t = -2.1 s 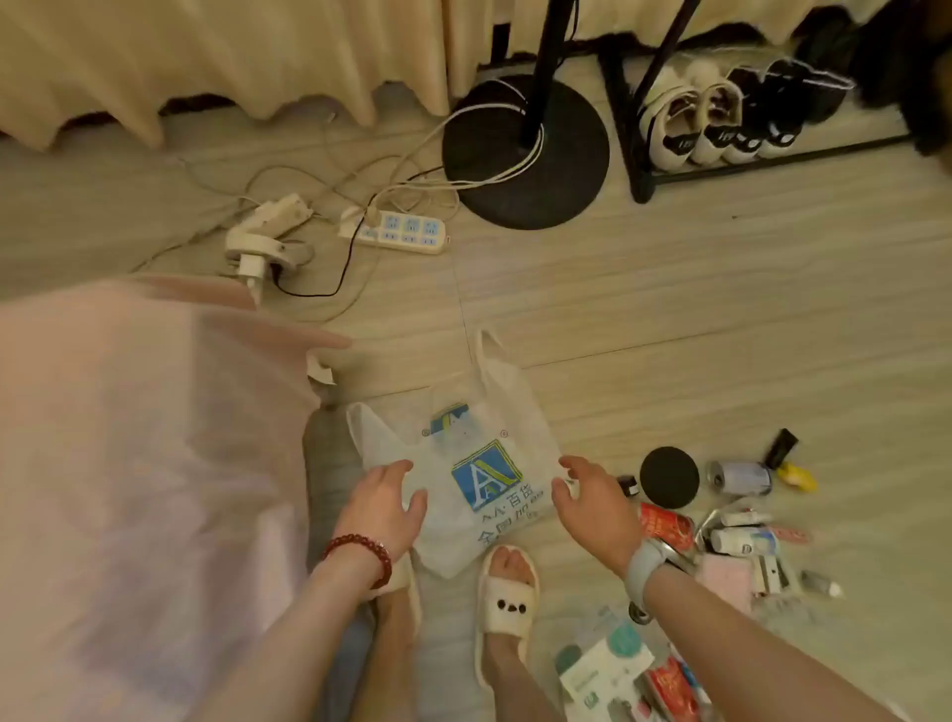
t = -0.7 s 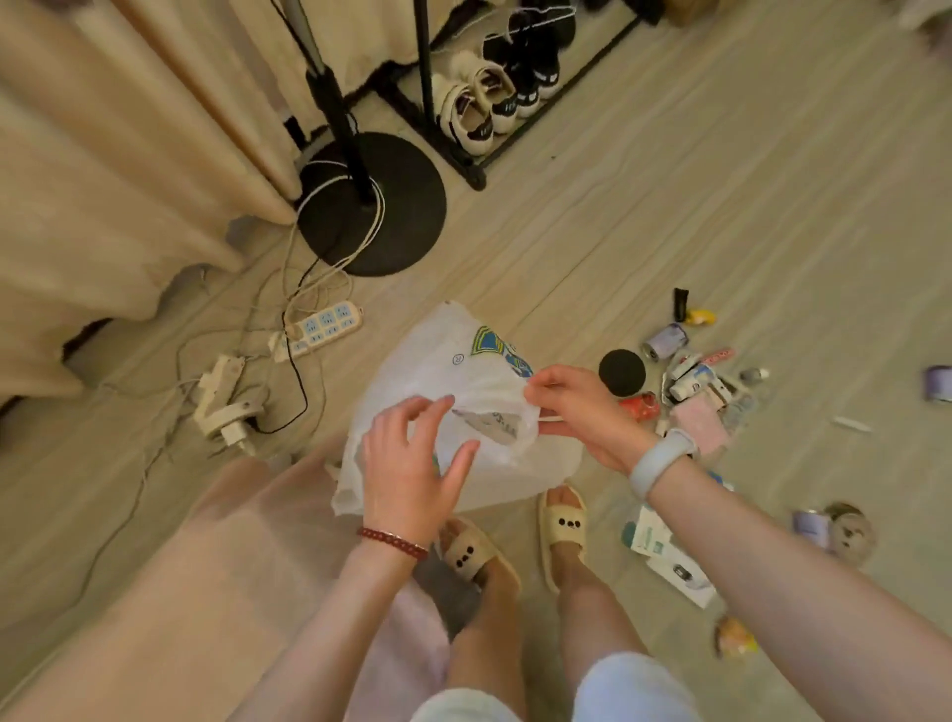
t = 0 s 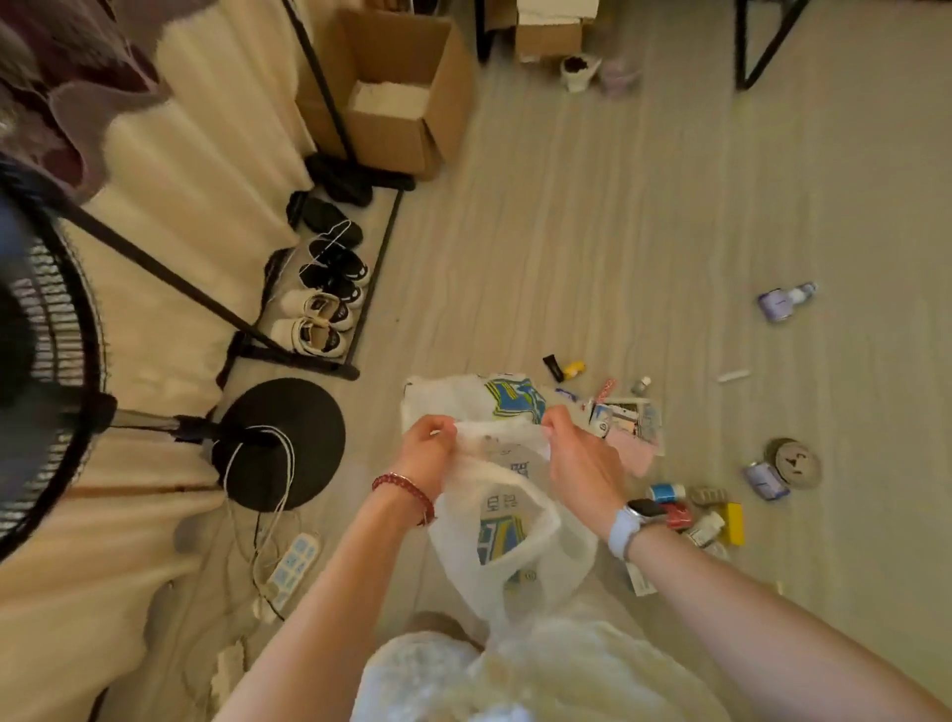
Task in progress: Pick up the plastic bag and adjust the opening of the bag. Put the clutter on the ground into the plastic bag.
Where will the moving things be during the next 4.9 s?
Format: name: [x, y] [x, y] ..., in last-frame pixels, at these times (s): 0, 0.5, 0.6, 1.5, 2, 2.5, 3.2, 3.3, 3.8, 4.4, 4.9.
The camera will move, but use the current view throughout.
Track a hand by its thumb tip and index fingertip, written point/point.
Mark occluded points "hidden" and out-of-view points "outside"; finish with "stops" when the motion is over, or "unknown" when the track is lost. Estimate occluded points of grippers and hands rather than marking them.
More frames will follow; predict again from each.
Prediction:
white plastic bag with blue logo: [498, 499] [557, 351] [572, 347] [591, 393] [614, 368] [491, 386] [479, 367] [480, 367] [494, 374] [491, 367] [489, 359]
left hand: [451, 424]/[460, 429] [515, 311]/[503, 322] [524, 303]/[516, 308] [534, 282]/[537, 292] [550, 276]/[549, 277] [454, 308]/[451, 318] [485, 355]/[488, 344] [489, 342]/[487, 343] [473, 343]/[484, 337] [489, 365]/[493, 355] [553, 401]/[576, 411]
right hand: [554, 425]/[549, 418] [605, 363]/[612, 343] [621, 390]/[624, 359] [692, 437]/[695, 430] [685, 442]/[675, 439] [552, 401]/[546, 405] [507, 354]/[512, 341] [494, 372]/[494, 362] [532, 404]/[527, 401] [518, 391]/[519, 381] [536, 445]/[561, 429]

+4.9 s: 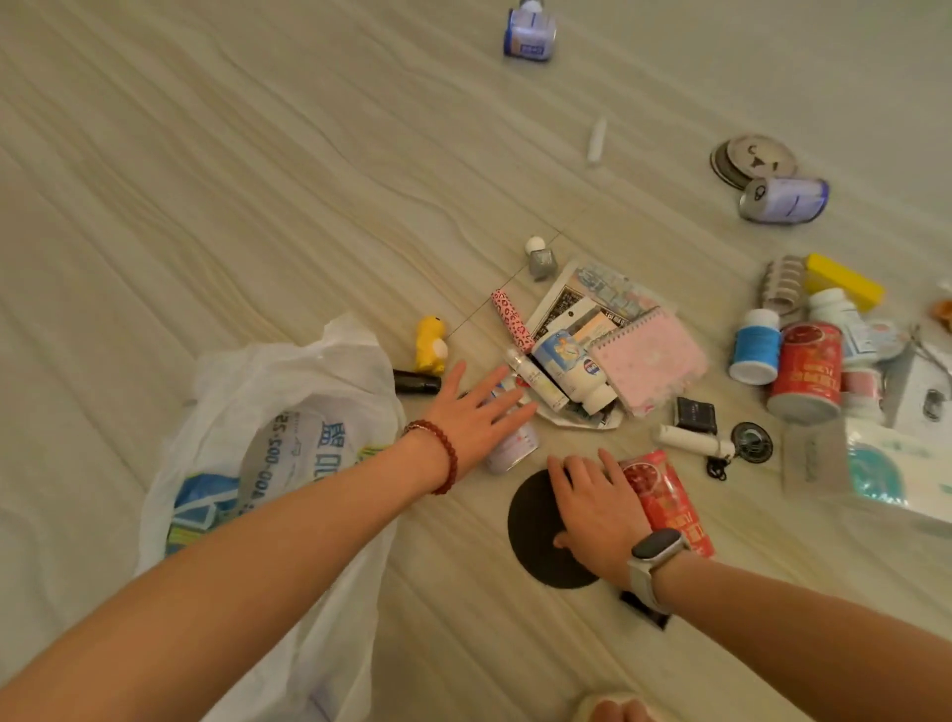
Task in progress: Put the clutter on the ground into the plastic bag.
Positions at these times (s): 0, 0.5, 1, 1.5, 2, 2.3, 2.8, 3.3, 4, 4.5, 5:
white plastic bag with blue logo: [275, 484] [275, 484] [275, 484] [248, 530] [236, 528] [236, 528] [236, 528] [236, 528] [236, 528] [256, 571] [323, 561]
lavender drink can: [509, 442] [358, 481] [233, 484] [227, 478] [169, 491] stops
black round disc: [559, 529] [481, 479] [301, 474] [270, 467] stops
red drink can: [666, 503] [666, 503] [666, 503] [666, 503] [666, 503] [666, 503] [668, 531] [373, 523] [200, 573] [255, 585] [255, 585]
small black jar: [643, 607] [643, 607] [643, 607] [643, 607] [643, 607] [643, 607] [640, 595] [488, 504] [359, 609] stops
left hand: [479, 425]/[535, 389] [389, 514]/[349, 425] [256, 493]/[195, 463] [234, 535]/[184, 489] [340, 551]/[339, 524] [562, 587]/[564, 547] [634, 517]/[675, 469] [393, 570]/[356, 475] [236, 611]/[186, 540] [162, 512]/[81, 484] [333, 475]/[322, 407]
right hand: [550, 532]/[544, 448] [500, 425]/[477, 412] [331, 453]/[338, 452] [393, 406]/[394, 410] [422, 440]/[417, 401] [668, 468]/[683, 442] [655, 613]/[669, 574] [486, 521]/[494, 495] [271, 489]/[231, 440] [291, 488]/[300, 495] [472, 435]/[460, 433]

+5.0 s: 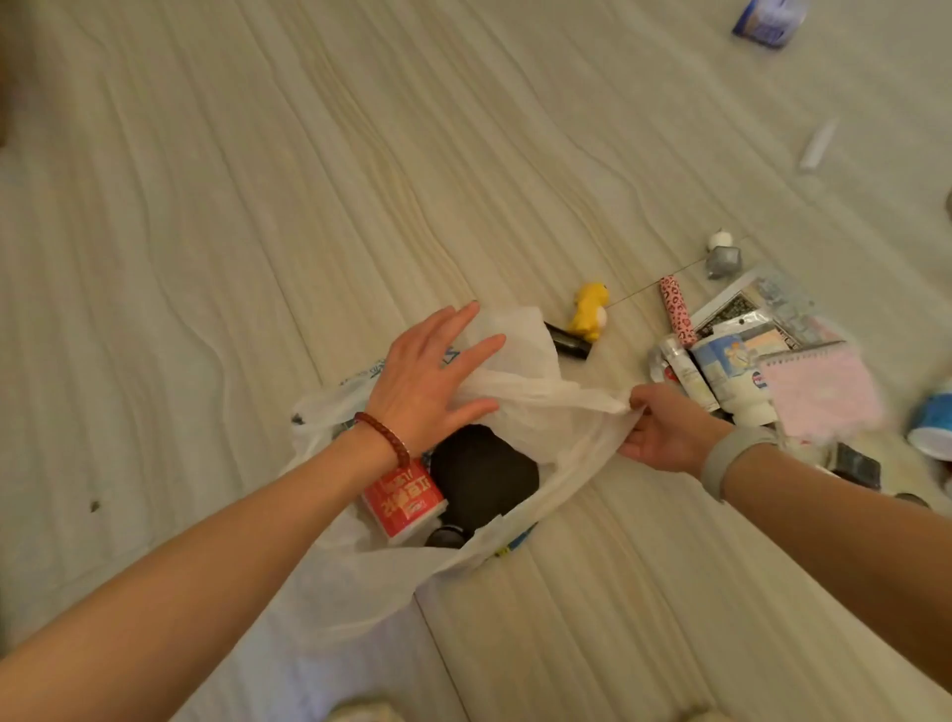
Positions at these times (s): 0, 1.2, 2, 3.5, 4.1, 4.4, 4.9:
white plastic bag with blue logo: [454, 476] [467, 458] stops
black cosmetic tube: [567, 342] [540, 331] [470, 401] [468, 410] hidden hidden hidden
yellow toy figure: [591, 311] [586, 301] [537, 422] hidden [487, 453] stops
slim white bottle: [687, 375] [687, 375] hidden [692, 375] [452, 429] [430, 451] [429, 456]
white bottle with light blue label: [733, 377] [733, 377] [733, 377] [767, 366] [520, 436] [461, 421] [456, 420]
left hand: [496, 401]/[497, 337] [548, 312]/[540, 291] [462, 404]/[450, 399] [687, 375]/[681, 355] [435, 428]/[432, 415] [416, 429]/[406, 419] [521, 310]/[516, 287]
right hand: [619, 409]/[612, 403] [569, 298]/[600, 295] [546, 444]/[534, 384] [766, 387]/[792, 363] [541, 477]/[550, 431] [506, 479]/[503, 435] [661, 356]/[651, 320]

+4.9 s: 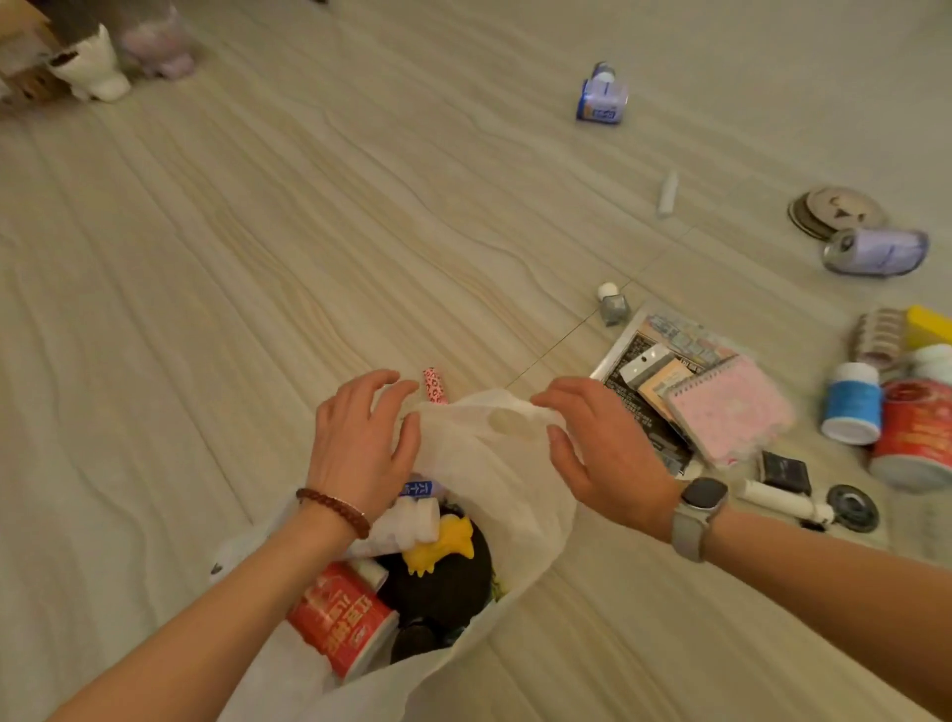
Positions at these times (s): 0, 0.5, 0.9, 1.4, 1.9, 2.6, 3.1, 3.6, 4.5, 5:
white plastic bag with blue logo: [409, 558] [409, 558] [409, 558] [409, 558] [409, 558] [364, 597] [357, 662] stops
pink leopard-print hair clip: [434, 386] [442, 369] [454, 326] [381, 597] [405, 606] stops
small flat beige packet: [657, 378] [646, 373] [616, 338] [497, 475] [458, 506] [327, 494] stops
pink spiral notebook: [729, 411] [729, 411] [729, 411] [729, 411] [729, 411] [729, 411] [729, 411] [700, 411] [595, 337] [385, 496]
silver and dark snack pouch: [654, 390] [654, 390] [654, 390] [654, 390] [654, 390] [654, 390] [654, 390] [657, 385] [530, 292] [104, 315]
left hand: [411, 410]/[410, 386] [436, 387]/[412, 374] [451, 331]/[443, 298] [395, 559]/[394, 528] [362, 498]/[328, 432] [313, 421]/[312, 401] [567, 399]/[558, 363] [623, 386]/[596, 372] [473, 321]/[486, 322] [85, 374]/[82, 404]
right hand: [547, 423]/[532, 391] [628, 394]/[657, 355] [595, 358]/[624, 304] [463, 540]/[452, 435] [439, 537]/[434, 440] [368, 522]/[341, 449] [684, 421]/[698, 386] [691, 415]/[753, 391] [604, 338]/[645, 320] [454, 419]/[447, 406]

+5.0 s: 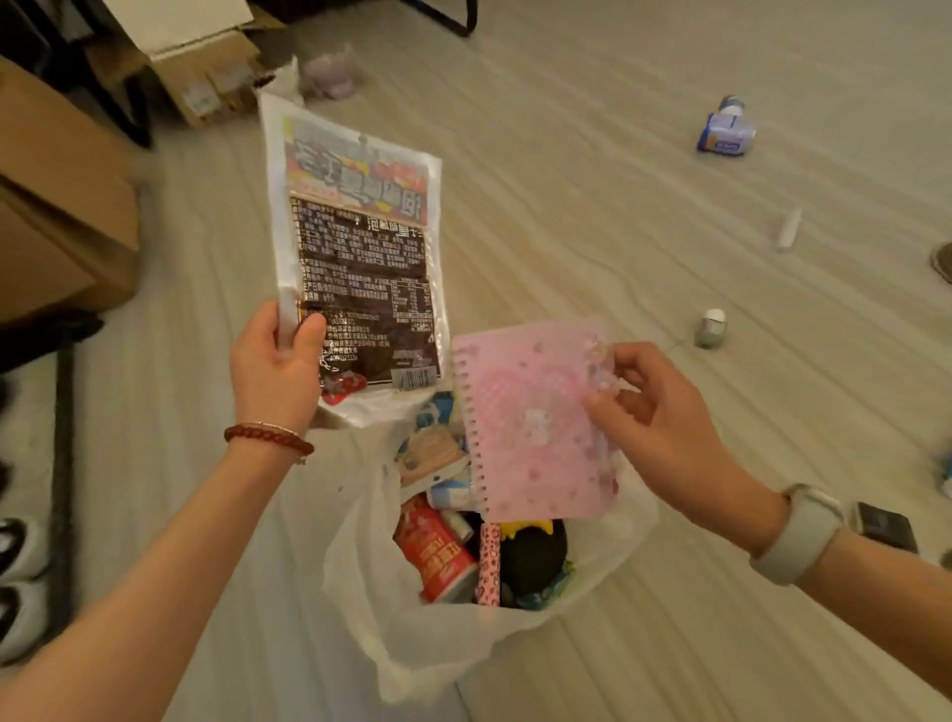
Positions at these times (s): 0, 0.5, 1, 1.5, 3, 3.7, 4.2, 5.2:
pink spiral notebook: [535, 421] [466, 563] stops
silver and dark snack pouch: [359, 265] [372, 292] [494, 354] [473, 412] hidden hidden [429, 457] [429, 457]
white cylindrical stick: [885, 551] [885, 551] [885, 551] [885, 551] [885, 551] [902, 564] [838, 547] [502, 510]
small black square case: [885, 525] [885, 525] [885, 525] [885, 525] [885, 525] [886, 532] [827, 530] [536, 529]
round black keychain: outside outside outside outside outside [950, 579] [880, 570] [539, 468]
left hand: [316, 310]/[316, 329] [327, 336]/[326, 344] [404, 376]/[410, 378] [414, 315]/[446, 366] [533, 356]/[520, 324] [876, 577]/[898, 520] [829, 554]/[834, 516] [485, 525]/[487, 514]
right hand: [580, 385]/[581, 369] [477, 456]/[468, 431] [598, 306]/[567, 301] [533, 390]/[534, 373] [640, 460]/[617, 438] [899, 623]/[931, 569] [862, 597]/[873, 587] [546, 455]/[546, 462]

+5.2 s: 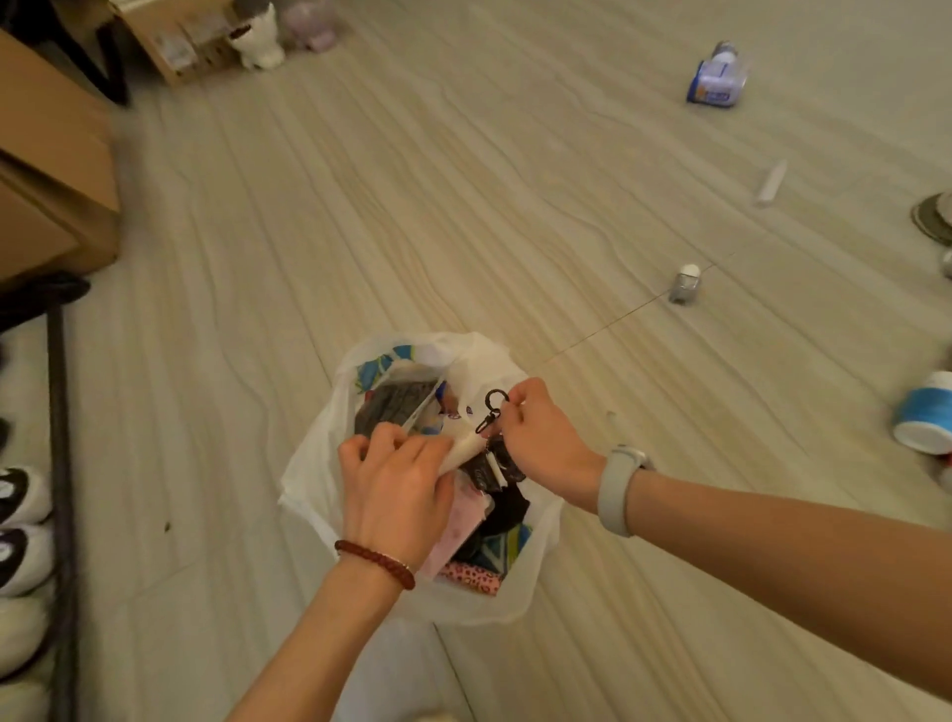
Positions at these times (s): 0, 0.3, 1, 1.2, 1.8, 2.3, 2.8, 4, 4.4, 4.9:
white cylindrical stick: [461, 450] [488, 483] hidden hidden hidden hidden hidden [506, 493] stops
round black keychain: [500, 412] [542, 494] hidden hidden hidden hidden hidden hidden hidden hidden
red drink can: outside outside outside outside outside outside [732, 425] [289, 382] [297, 403] [461, 422]
white and teal box: outside outside outside outside outside outside [893, 552] [399, 403] [351, 416] [351, 416]
left hand: [446, 463]/[450, 454] [485, 493]/[472, 486] [658, 427]/[662, 399] [785, 475]/[794, 450] outside outside [762, 456]/[734, 370] [284, 402]/[250, 352] [289, 426]/[260, 364] [490, 467]/[441, 366]
right hand: [506, 399]/[506, 406] [538, 447]/[544, 447] [766, 430]/[743, 397] outside outside outside [841, 544]/[913, 472] [389, 406]/[415, 334] [415, 358]/[409, 335] [570, 377]/[569, 389]

